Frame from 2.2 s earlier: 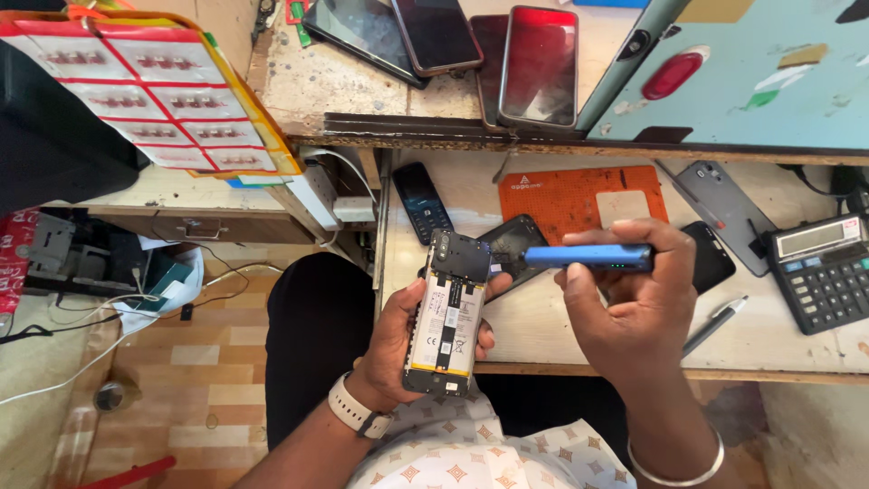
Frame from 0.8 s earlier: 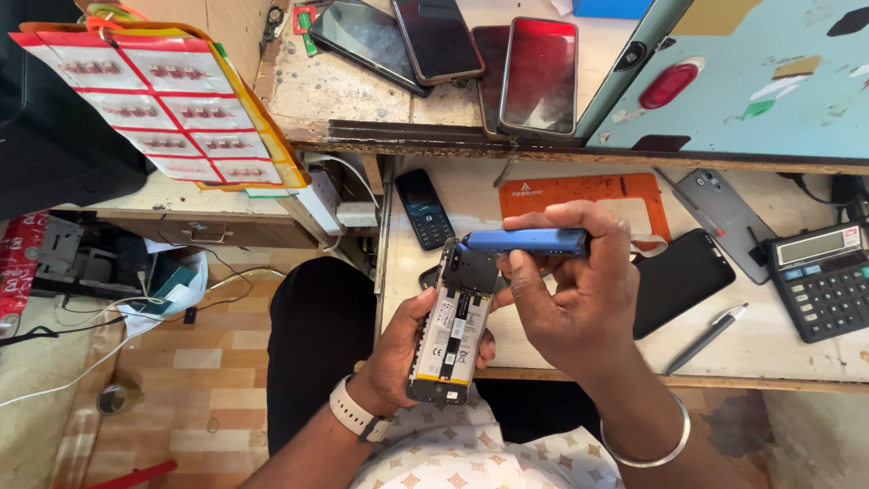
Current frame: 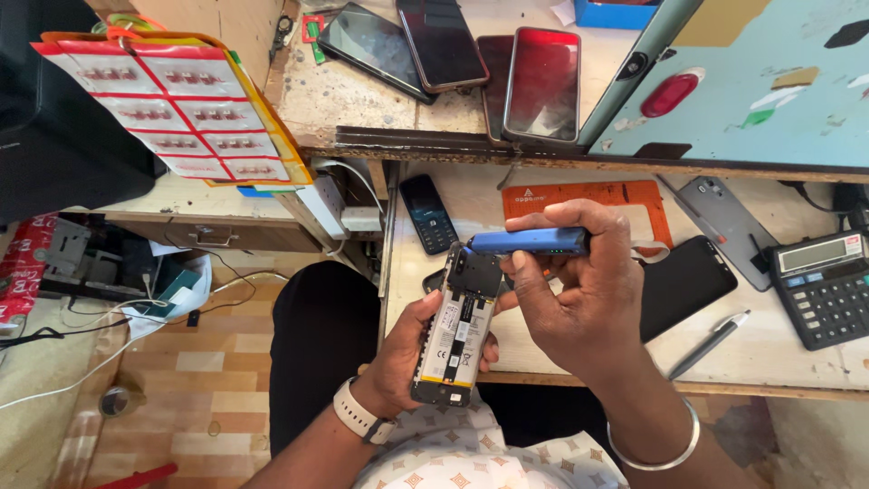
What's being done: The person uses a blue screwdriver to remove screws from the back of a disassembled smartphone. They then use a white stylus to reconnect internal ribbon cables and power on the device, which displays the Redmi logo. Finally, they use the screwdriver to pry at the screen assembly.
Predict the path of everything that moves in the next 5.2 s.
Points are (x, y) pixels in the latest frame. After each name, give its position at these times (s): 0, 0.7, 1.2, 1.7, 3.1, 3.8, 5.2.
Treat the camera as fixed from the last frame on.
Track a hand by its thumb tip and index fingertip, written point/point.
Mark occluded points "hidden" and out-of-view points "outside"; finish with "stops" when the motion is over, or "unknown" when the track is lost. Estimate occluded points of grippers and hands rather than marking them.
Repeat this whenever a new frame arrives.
blue electric screwdriver: (527, 240) (565, 250) (584, 269) (560, 258) (618, 227) (573, 257) (573, 257)
small black motherboard cover: (475, 273) (469, 268) (469, 266) (470, 268) (470, 267) (460, 267) (494, 247)
left hand: (430, 288)/(492, 281) (428, 287)/(492, 280) (425, 284)/(488, 273) (429, 285)/(492, 275) (426, 281)/(495, 274) (429, 288)/(480, 305) (430, 288)/(493, 304)
right hand: (516, 255)/(552, 212) (558, 269)/(605, 225) (572, 286)/(619, 250) (550, 275)/(589, 238) (603, 240)/(630, 197) (476, 292)/(475, 252) (512, 265)/(507, 233)

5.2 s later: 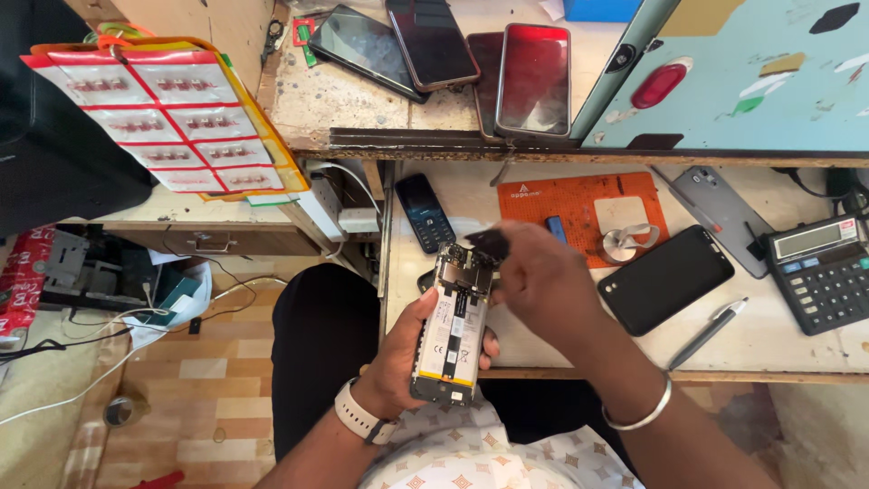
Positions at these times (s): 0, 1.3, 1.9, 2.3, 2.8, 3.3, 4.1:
small black motherboard cover: (489, 244) hidden hidden hidden (513, 283) stops
left hand: (427, 287)/(490, 301) (445, 307)/(489, 319) (443, 302)/(487, 316) (451, 309)/(488, 324) (436, 292)/(491, 311) (421, 292)/(484, 295) (439, 318)/(489, 328)
right hand: (507, 261)/(501, 230) (486, 308)/(485, 294) (475, 309)/(476, 288) (478, 308)/(480, 294) (494, 335)/(506, 321) (508, 327)/(522, 296) (478, 305)/(475, 297)

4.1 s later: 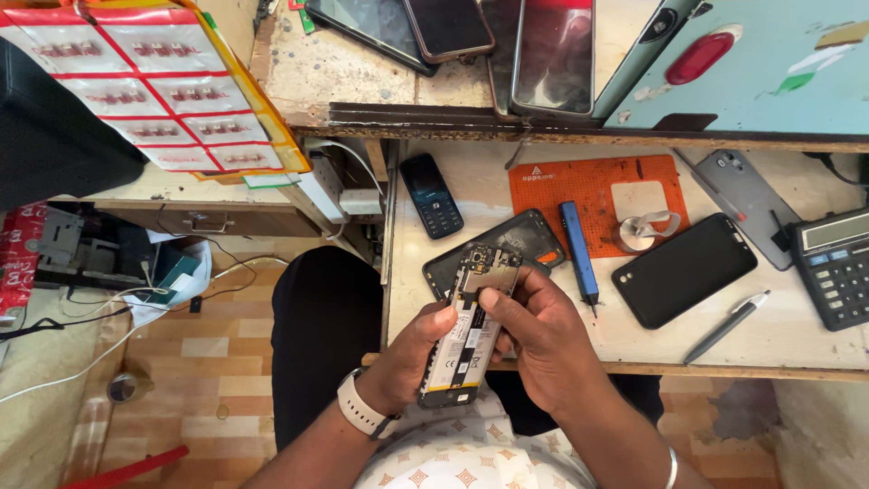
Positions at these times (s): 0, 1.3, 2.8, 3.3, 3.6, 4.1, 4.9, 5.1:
grey and white stylus tool: (725, 327) (725, 327) (727, 327) (751, 303) (713, 264) (581, 212) (599, 216) (626, 219)
left hand: (447, 307)/(499, 318) (441, 301)/(503, 329) (427, 277)/(499, 292) (425, 281)/(493, 293) (432, 279)/(501, 298) stops
right hand: (489, 295)/(486, 286) (502, 300)/(488, 296) (729, 324)/(780, 307) (733, 303)/(752, 291) (681, 268)/(688, 249) (530, 237)/(534, 219) (560, 250)/(581, 237) (618, 226)/(633, 221)

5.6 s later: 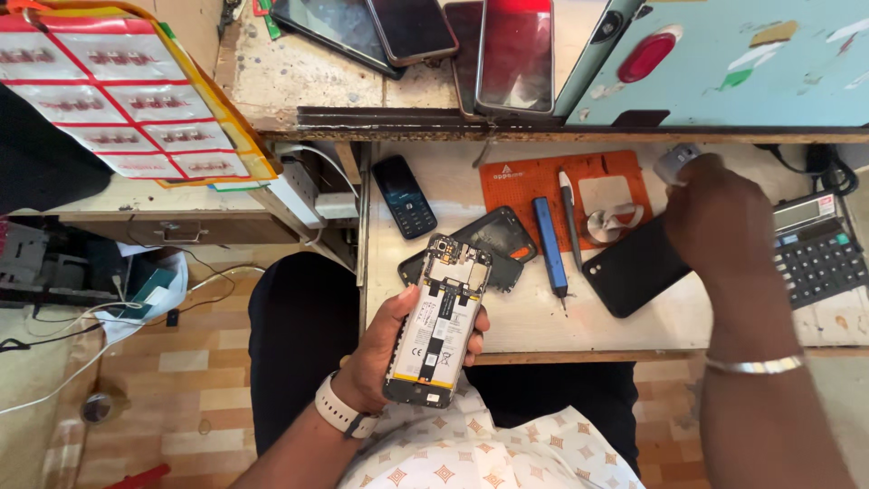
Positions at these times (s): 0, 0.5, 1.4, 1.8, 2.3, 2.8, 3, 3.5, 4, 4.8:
disassembled Redmi smartphone: (437, 321) (440, 321) (442, 324) (442, 326) (443, 325) (448, 328) (451, 332) (458, 339) (455, 332) (468, 334)
clear pen with orange ends: (674, 199) (674, 234) (553, 262) (552, 260) (567, 256) (561, 236) (554, 224) (522, 205) (586, 214) (553, 278)
left hand: (411, 284)/(477, 294) (413, 283)/(480, 298) (414, 285)/(481, 296) (415, 284)/(480, 297) (414, 282)/(480, 293) (424, 287)/(484, 298) (427, 292)/(486, 304) (443, 302)/(492, 319) (437, 299)/(487, 310) (483, 319)/(503, 303)
right hand: (679, 187)/(687, 188) (682, 236)/(680, 230) (527, 267)/(522, 253) (526, 263)/(521, 250) (538, 261)/(535, 248) (523, 253)/(514, 256) (520, 244)/(516, 248) (502, 231)/(508, 246) (556, 247)/(543, 233) (512, 320)/(523, 271)

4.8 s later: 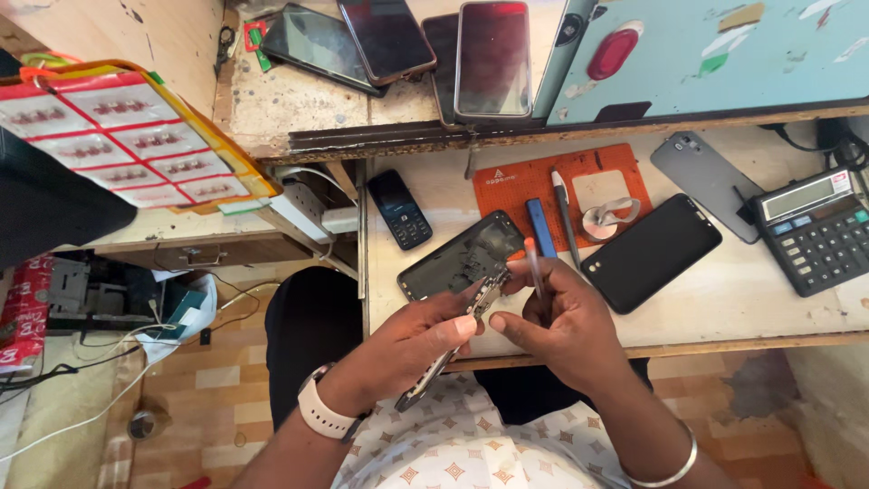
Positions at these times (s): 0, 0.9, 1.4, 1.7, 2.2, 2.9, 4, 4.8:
disassembled Redmi smartphone: (455, 337) (445, 331) (460, 320) (459, 311) (443, 317) (444, 317) (446, 323) (451, 316)
clear pen with orange ends: (536, 277) (563, 265) (520, 270) (516, 261) hidden hidden hidden hidden
left hand: (463, 321)/(489, 305) (458, 316)/(484, 292) (471, 319)/(445, 258) (440, 308)/(431, 250) (423, 307)/(424, 260) (426, 311)/(429, 261) stops
right hand: (498, 321)/(507, 272) (524, 306)/(530, 275) (501, 308)/(484, 274) (498, 297)/(480, 268) (646, 457)/(663, 450) (601, 415)/(610, 402) (667, 407)/(660, 394) (501, 303)/(513, 288)

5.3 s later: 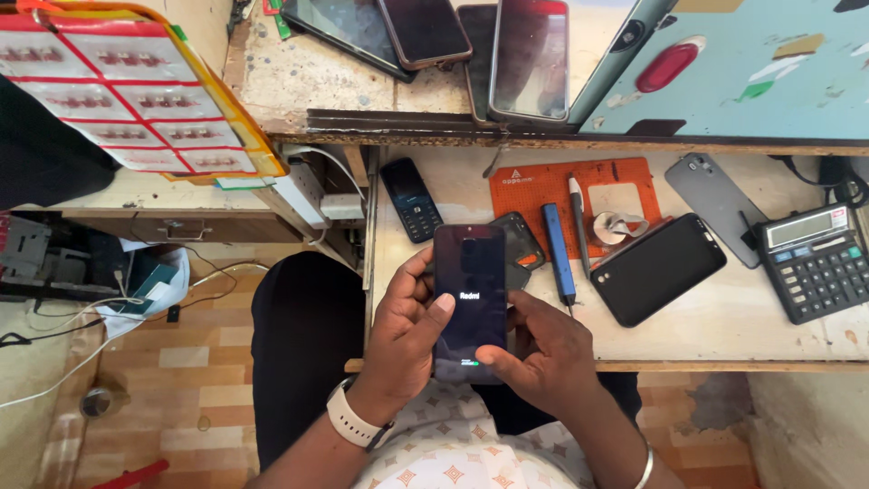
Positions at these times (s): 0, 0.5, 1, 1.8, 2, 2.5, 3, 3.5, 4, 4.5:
disassembled Redmi smartphone: (470, 303) (468, 296) (474, 318) stops
left hand: (451, 301)/(447, 247) (444, 290)/(452, 244) (459, 294)/(474, 257) stops
right hand: (476, 357)/(501, 292) (519, 399)/(519, 267) (517, 391)/(528, 267) (544, 390)/(528, 276) (545, 388)/(528, 277) (546, 386)/(527, 276) (543, 381)/(526, 275) (538, 376)/(525, 275) stops

